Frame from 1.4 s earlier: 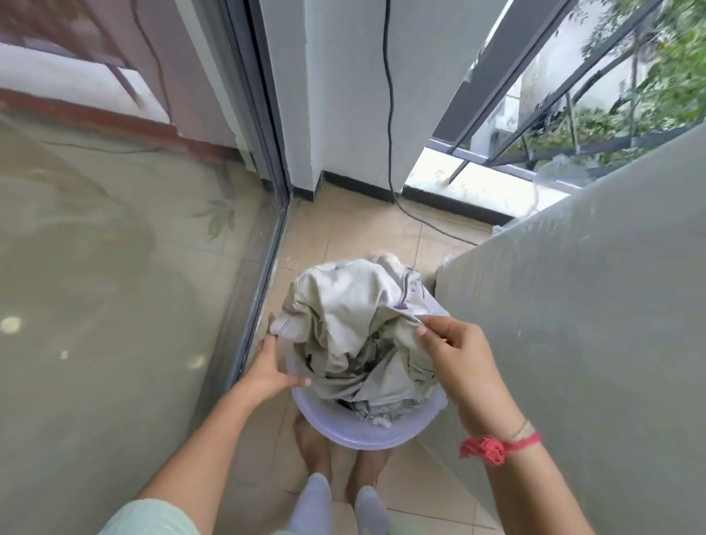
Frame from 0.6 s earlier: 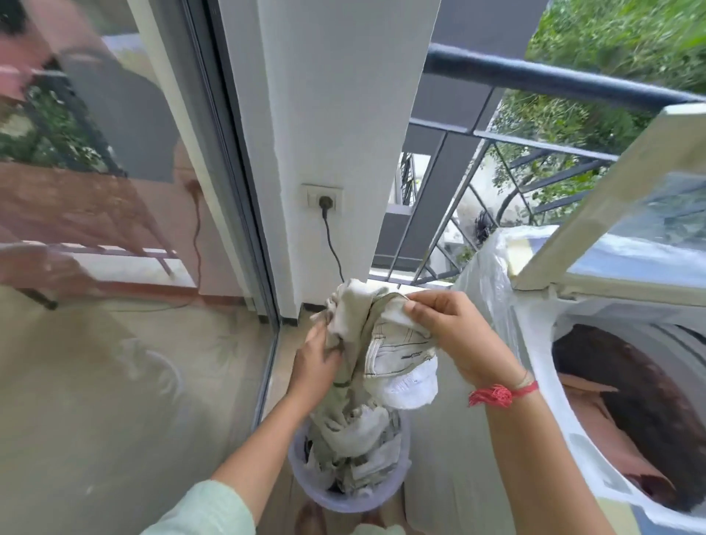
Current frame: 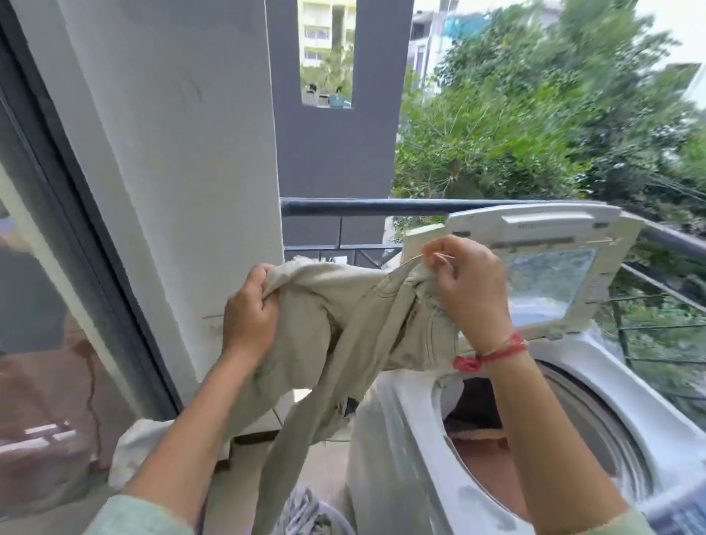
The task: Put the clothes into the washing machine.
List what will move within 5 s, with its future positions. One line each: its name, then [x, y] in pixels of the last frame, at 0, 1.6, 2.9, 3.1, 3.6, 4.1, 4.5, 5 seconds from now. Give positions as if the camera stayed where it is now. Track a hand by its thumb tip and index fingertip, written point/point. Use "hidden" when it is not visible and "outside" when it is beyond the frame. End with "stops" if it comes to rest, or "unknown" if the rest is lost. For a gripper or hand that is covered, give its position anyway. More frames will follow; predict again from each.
light beige trousers: [344, 329] [425, 445] [543, 475] [540, 474] [536, 481] [530, 470] stops
left hand: [277, 283]/[286, 282] [366, 515]/[336, 456] [485, 480]/[471, 468] [486, 472]/[472, 454] [483, 483]/[469, 457] [477, 438]/[455, 422] outside outside
right hand: [447, 260]/[429, 255] [437, 467]/[424, 393] [567, 457]/[540, 443] [576, 490]/[535, 436] [559, 484]/[541, 473] [517, 434]/[502, 425] outside/[353, 527] outside

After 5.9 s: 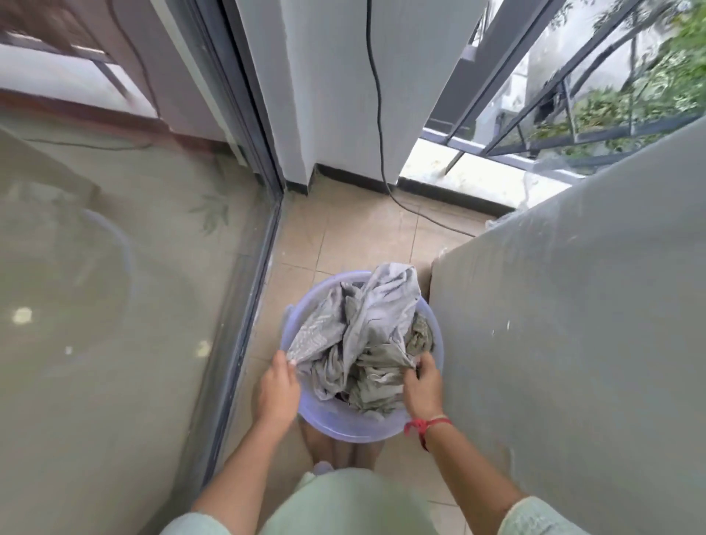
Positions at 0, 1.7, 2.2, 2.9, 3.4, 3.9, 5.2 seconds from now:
large grey-beige patterned sheet: [362, 336] hidden outside hidden outside [625, 518] outside

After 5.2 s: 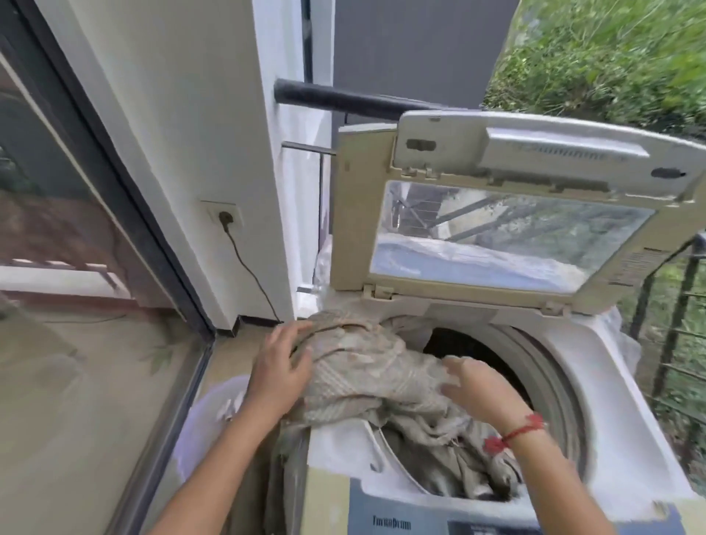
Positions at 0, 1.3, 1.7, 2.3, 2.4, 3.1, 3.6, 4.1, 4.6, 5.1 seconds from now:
large grey-beige patterned sheet: [381, 386] [513, 319] [391, 399] [300, 404] [308, 401] [345, 343] [528, 354] [382, 383] [367, 378] [509, 315]
left hand: [310, 348]/[314, 323] [385, 309]/[411, 271] [328, 348]/[326, 326] [252, 450]/[237, 382] [259, 441]/[239, 369] [270, 307]/[262, 286] [490, 303]/[479, 270] [276, 372]/[265, 319] [289, 378]/[298, 366] [417, 268]/[415, 253]
right hand: [436, 384]/[436, 359] [619, 325]/[615, 294] [433, 386]/[434, 362] [290, 355]/[286, 357] [287, 353]/[279, 357] [397, 291]/[382, 248] [638, 321]/[643, 288] [370, 363]/[389, 302] [332, 354]/[348, 352] [654, 291]/[657, 293]

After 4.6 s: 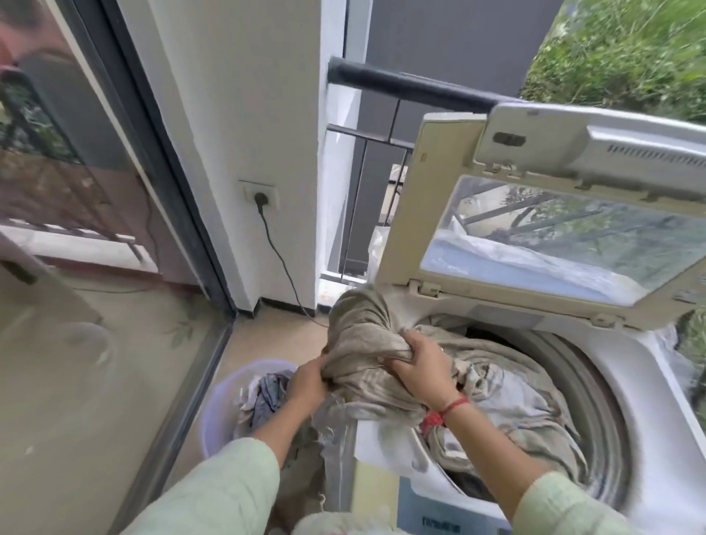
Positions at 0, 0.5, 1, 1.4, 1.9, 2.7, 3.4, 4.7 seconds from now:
large grey-beige patterned sheet: [408, 381] [669, 368] [487, 411] [416, 390] [402, 385] [662, 363] [555, 411] [502, 420]
left hand: [325, 372]/[333, 360] [510, 282]/[505, 265] [423, 353]/[418, 332] [302, 371]/[308, 350] [307, 421]/[296, 356] [521, 318]/[547, 256] [400, 355]/[394, 312] [487, 433]/[476, 369]
right hand: [378, 355]/[394, 354] outside [536, 456]/[521, 429] [480, 457]/[476, 448] [342, 370]/[346, 320] outside [481, 395]/[486, 331] [517, 444]/[533, 395]

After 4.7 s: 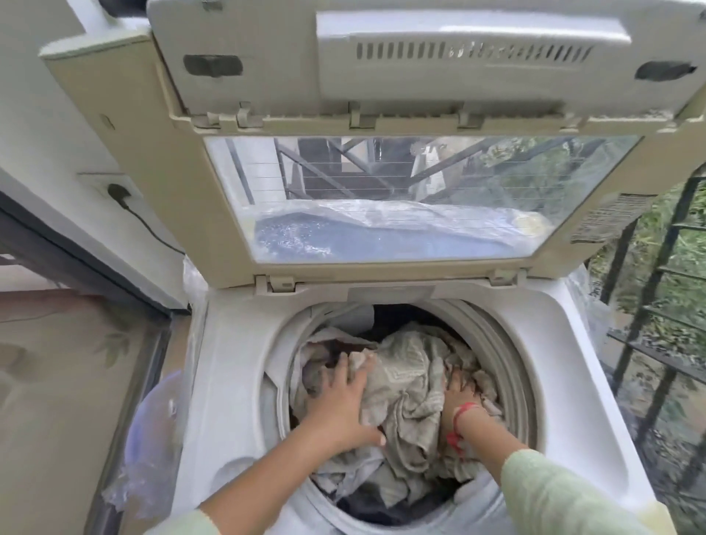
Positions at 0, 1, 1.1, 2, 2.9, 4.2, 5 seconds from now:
large grey-beige patterned sheet: [399, 408] [400, 397] [397, 396] [394, 392] [409, 432] stops
blue-grey trousers: [204, 406] [204, 406] [204, 406] [204, 406] [204, 406] [204, 406] [185, 402]
left hand: [378, 429]/[367, 355] [369, 401]/[355, 340] [376, 356]/[354, 304] [391, 410]/[372, 360] outside [132, 459]/[132, 442] [124, 454]/[129, 439]
right hand: [429, 422]/[449, 361] [447, 394]/[445, 371] [440, 370]/[438, 331] [411, 430]/[427, 359] [199, 514]/[203, 469] [180, 436]/[205, 417] [193, 413]/[196, 418]

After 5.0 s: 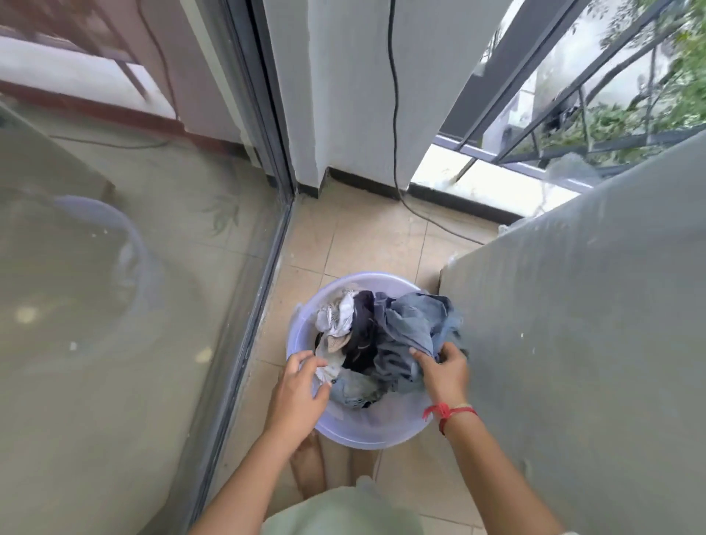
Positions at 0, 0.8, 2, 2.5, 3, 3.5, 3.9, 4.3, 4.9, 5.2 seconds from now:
blue-grey trousers: [410, 333] hidden hidden hidden hidden outside outside hidden outside outside
left hand: [326, 381]/[327, 361] [442, 487]/[388, 321] unknown

